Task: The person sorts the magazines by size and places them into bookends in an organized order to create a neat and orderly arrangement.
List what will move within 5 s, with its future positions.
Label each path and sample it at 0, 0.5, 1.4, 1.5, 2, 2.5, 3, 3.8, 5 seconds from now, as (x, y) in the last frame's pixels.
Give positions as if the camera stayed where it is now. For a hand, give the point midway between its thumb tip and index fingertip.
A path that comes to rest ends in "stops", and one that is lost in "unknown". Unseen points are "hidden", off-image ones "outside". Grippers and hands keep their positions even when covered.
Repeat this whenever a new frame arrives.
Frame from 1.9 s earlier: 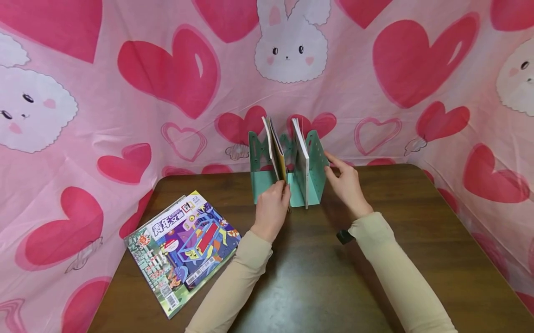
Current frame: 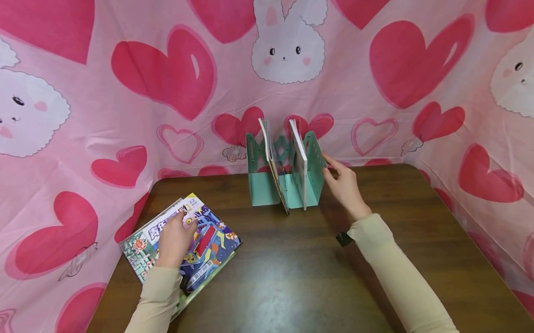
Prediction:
purple illustrated magazine: (199, 243) (199, 243) (194, 241) (194, 241) (195, 238) (198, 235) (197, 227) (194, 208) (207, 197)
left hand: (187, 219) (166, 239) (153, 246) (152, 244) (163, 240) (163, 236) (171, 229) (173, 218) (189, 220)

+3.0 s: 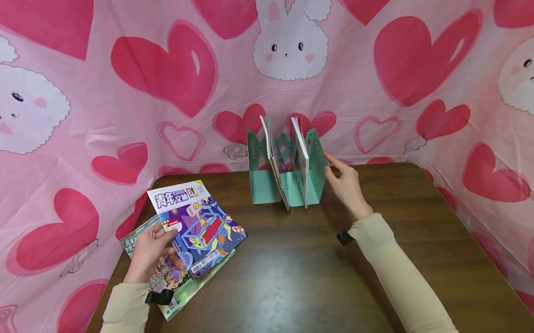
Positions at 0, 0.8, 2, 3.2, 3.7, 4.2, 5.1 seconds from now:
purple illustrated magazine: (198, 227) (194, 209) (208, 199) (253, 202) (253, 194) (259, 179) (276, 156)
left hand: (172, 227) (174, 216) (189, 219) (234, 217) (241, 208) (251, 193) (275, 169)

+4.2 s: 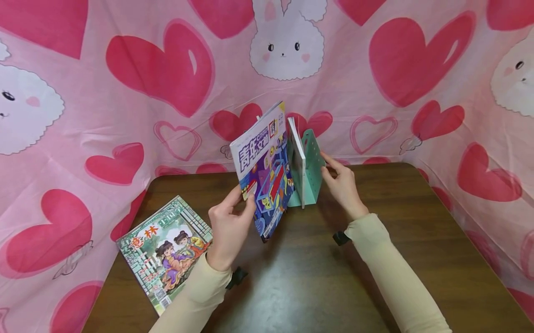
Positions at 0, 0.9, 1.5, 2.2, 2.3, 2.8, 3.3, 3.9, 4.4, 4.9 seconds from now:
purple illustrated magazine: (266, 172) (281, 149) (282, 136) (290, 132) (291, 132) (289, 141) (290, 148) (285, 150) (279, 153) (275, 158)
left hand: (253, 188) (277, 164) (280, 158) (288, 156) (289, 157) (290, 166) (291, 173) (291, 176) (289, 176) (283, 181)

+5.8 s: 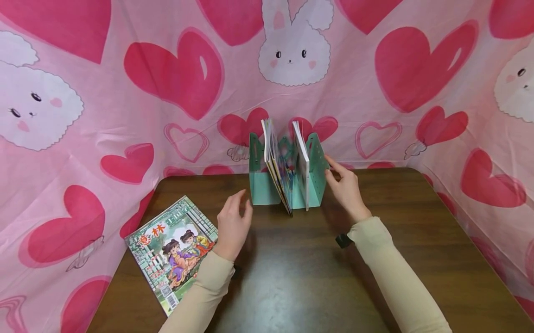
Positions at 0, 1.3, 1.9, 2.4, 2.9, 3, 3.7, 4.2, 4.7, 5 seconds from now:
green magazine with two girls on the cover: (180, 253) (180, 253) (180, 253) (181, 253) (183, 253) (183, 253) (190, 247) (183, 220) (185, 204) (199, 201)
left hand: (246, 197) (161, 234) (148, 253) (140, 249) (141, 256) (146, 259) (153, 243) (154, 227) (165, 221) (181, 224)

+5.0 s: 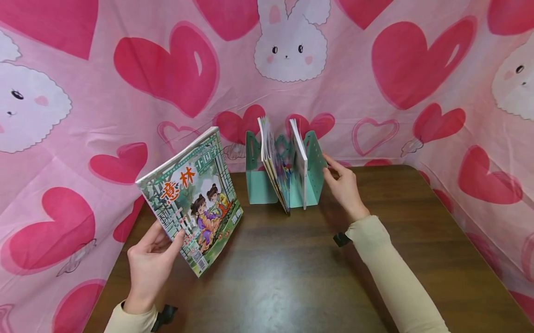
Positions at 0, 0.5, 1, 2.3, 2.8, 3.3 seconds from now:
green magazine with two girls on the cover: (194, 202) (217, 194) (237, 182) (251, 157) (249, 162) hidden
left hand: (176, 224) (202, 219) (221, 202) (248, 182) (247, 182) unknown

